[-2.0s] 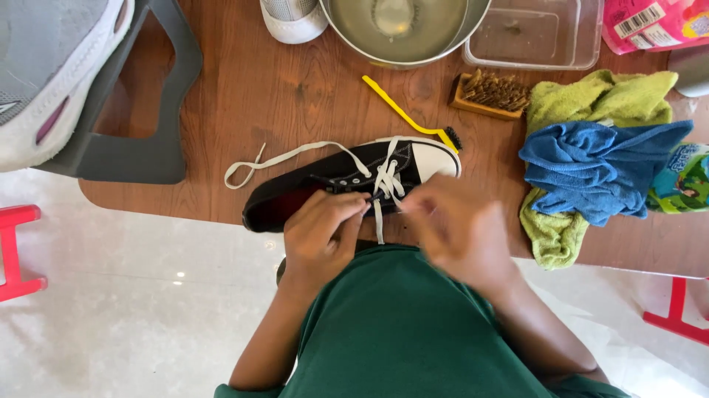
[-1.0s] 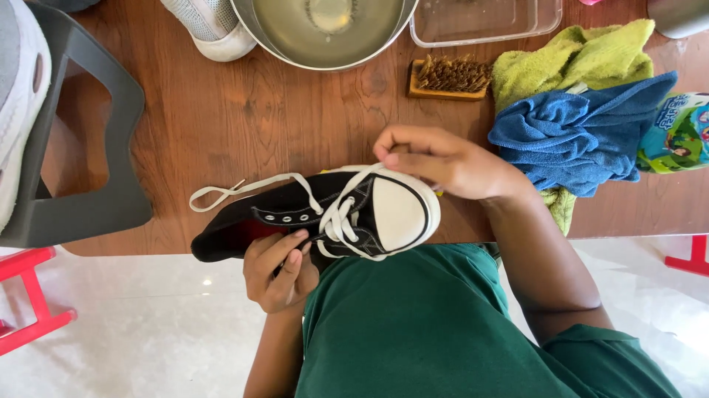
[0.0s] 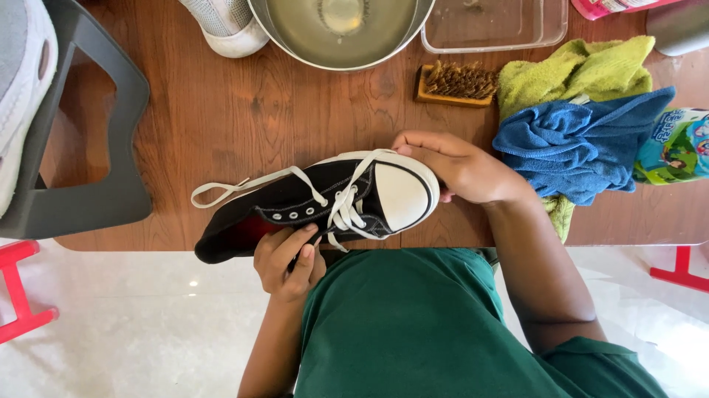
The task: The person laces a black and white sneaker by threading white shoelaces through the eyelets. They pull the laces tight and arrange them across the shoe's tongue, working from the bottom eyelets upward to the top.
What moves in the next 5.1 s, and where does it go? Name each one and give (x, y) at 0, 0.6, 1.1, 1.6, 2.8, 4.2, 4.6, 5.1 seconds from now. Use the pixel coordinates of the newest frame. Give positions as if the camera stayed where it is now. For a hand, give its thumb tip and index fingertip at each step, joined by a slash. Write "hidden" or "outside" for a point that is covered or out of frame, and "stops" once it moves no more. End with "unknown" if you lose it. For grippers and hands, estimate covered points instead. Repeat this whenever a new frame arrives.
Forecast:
black and white sneaker: (319, 207) (302, 194) (296, 192) (292, 191) (293, 192) (308, 183) (314, 189) (314, 190)
white shoelace: (346, 206) (338, 180) (324, 184) (324, 180) (327, 181) (330, 182) (338, 183) (335, 179)
left hand: (313, 237)/(314, 238) (307, 217)/(312, 228) (304, 212)/(300, 221) (300, 206)/(294, 214) (299, 209)/(297, 217) (285, 179)/(298, 154) (310, 180)/(286, 180) (291, 156)/(251, 184)
right hand: (404, 144)/(394, 174) (437, 142)/(432, 149) (334, 229)/(350, 228) (357, 258)/(373, 270) (357, 245)/(373, 251) (343, 235)/(351, 239) (352, 235)/(363, 246) (371, 220)/(379, 235)

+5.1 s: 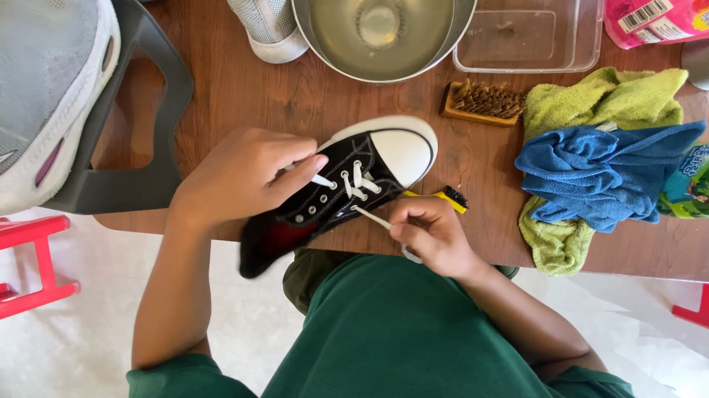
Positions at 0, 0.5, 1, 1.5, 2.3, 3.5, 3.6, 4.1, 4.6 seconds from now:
black and white sneaker: (336, 193) (347, 193) (322, 191) (319, 177) (319, 177) (319, 177) (319, 177) (325, 186) (324, 191)
white shoelace: (357, 185) (343, 194) (308, 171) (311, 172) (301, 177) (288, 179) (280, 183) (262, 186) (278, 174)
left hand: (318, 160)/(279, 182) (302, 215)/(263, 240) (266, 178)/(266, 214) (367, 227)/(374, 210) (340, 242)/(332, 216) (353, 288)/(367, 283) (349, 290)/(366, 281) (315, 238)/(292, 200) (276, 203)/(283, 216)
right hand: (387, 227)/(393, 242) (423, 197)/(424, 217) (356, 184)/(345, 187) (403, 236)/(387, 226) (436, 353)/(355, 288) (367, 162)/(358, 191) (352, 154)/(356, 190) (271, 174)/(309, 193) (290, 188)/(285, 172)

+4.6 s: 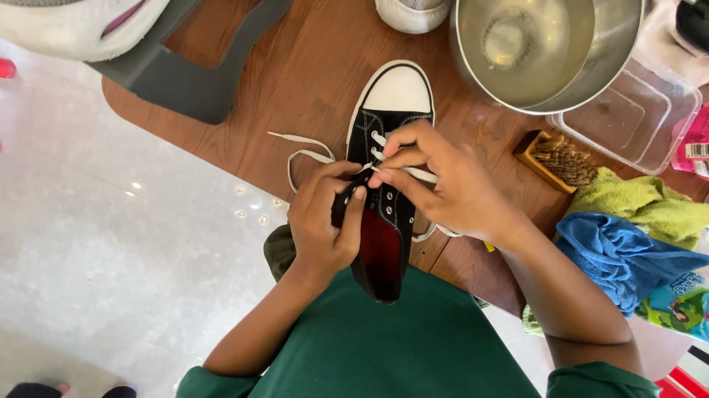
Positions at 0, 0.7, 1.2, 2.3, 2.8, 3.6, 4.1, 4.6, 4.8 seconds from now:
white shoelace: (379, 155) (384, 151) (384, 156) (391, 162) (387, 158) (388, 159) (391, 161) stops
left hand: (359, 181)/(357, 196) (370, 209)/(363, 195) (366, 179)/(370, 172) (369, 178)/(367, 174) (301, 202)/(293, 205) (317, 201)/(303, 188) (329, 192)/(327, 200) (374, 181)/(373, 178) (362, 181)/(364, 182)
right hand: (383, 174)/(389, 157) (379, 184)/(389, 176) (393, 186)/(386, 174) (432, 192)/(413, 185) (413, 204)/(378, 170) (412, 204)/(384, 168) (417, 200)/(385, 168) stops

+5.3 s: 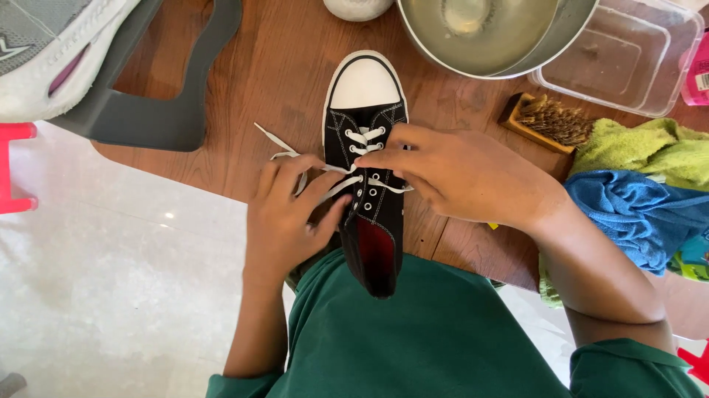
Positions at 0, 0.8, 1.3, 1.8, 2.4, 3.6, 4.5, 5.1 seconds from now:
black and white sneaker: (368, 177) (367, 177) (366, 176) (365, 175) (373, 167) (373, 167) (373, 167) (380, 165)
white shoelace: (361, 151) (360, 153) (359, 155) (358, 152) (359, 157) (376, 165) (361, 166) (360, 160)
left hand: (345, 187)/(339, 173) (348, 191)/(341, 177) (294, 236)/(287, 239) (333, 180)/(331, 183) (288, 183)/(305, 156) (400, 243)/(417, 197) (298, 142)/(325, 118) (349, 123)/(372, 82)
right hand: (414, 171)/(361, 161) (435, 163)/(368, 160) (416, 165)/(370, 157) (417, 164)/(369, 156) (367, 223)/(393, 214) (475, 268)/(425, 197) (426, 206)/(429, 196) (390, 282)/(432, 296)

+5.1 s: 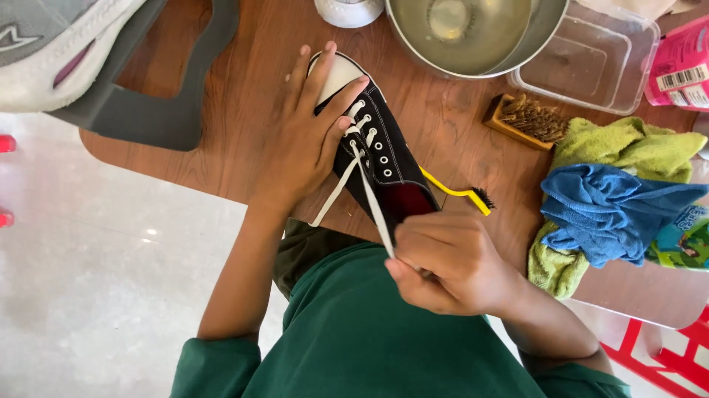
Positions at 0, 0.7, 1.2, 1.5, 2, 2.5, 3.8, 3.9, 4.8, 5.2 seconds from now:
black and white sneaker: (374, 155) (392, 154) (380, 154) (382, 154) (387, 150) (385, 152) (376, 139) stops
white shoelace: (358, 142) (382, 147) (371, 150) (374, 145) (367, 146) (366, 143) (363, 130) stops
left hand: (344, 115)/(364, 78) (370, 187)/(407, 145) (334, 191)/(358, 190) (337, 217)/(308, 222) (334, 177)/(359, 182) (403, 190)/(408, 209) (390, 156)/(385, 157) (389, 156)/(387, 156) (382, 155)/(386, 148) (375, 151)/(381, 144)
right hand: (389, 257)/(429, 271) (413, 253)/(425, 253) (413, 203)/(395, 155) (412, 186)/(393, 154) (423, 172)/(405, 154) (432, 157)/(414, 152) (425, 146)/(403, 146) (425, 147)/(403, 145) (417, 152)/(398, 151) (412, 154)/(396, 155)

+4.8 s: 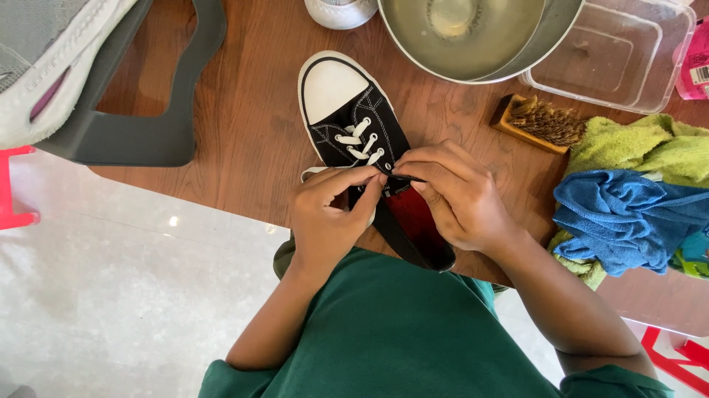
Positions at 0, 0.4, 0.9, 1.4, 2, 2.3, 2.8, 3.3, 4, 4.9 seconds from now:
black and white sneaker: (372, 160) (370, 159) (374, 159) (375, 160) (378, 165) (381, 167) (382, 167) (388, 169) (400, 165) (404, 164)
white shoelace: (360, 146) (359, 145) (363, 146) (364, 146) (364, 150) (367, 153) (367, 152) (374, 145) (384, 147) (388, 141)
left hand: (380, 173)/(383, 167) (373, 168)/(378, 162) (379, 178)/(356, 183) (378, 182)/(362, 180) (387, 198)/(379, 187) (362, 206)/(360, 167) (344, 194)/(370, 126) (349, 179)/(376, 121) (400, 200)/(404, 200) (366, 159)/(381, 127)
right hand: (415, 172)/(395, 171) (410, 175)/(393, 175) (411, 156)/(398, 155) (404, 159)/(398, 155) (404, 181)/(401, 161) (470, 134)/(466, 143) (396, 178)/(399, 155) (456, 139)/(457, 151) (440, 141)/(441, 157) (572, 112)/(545, 141)

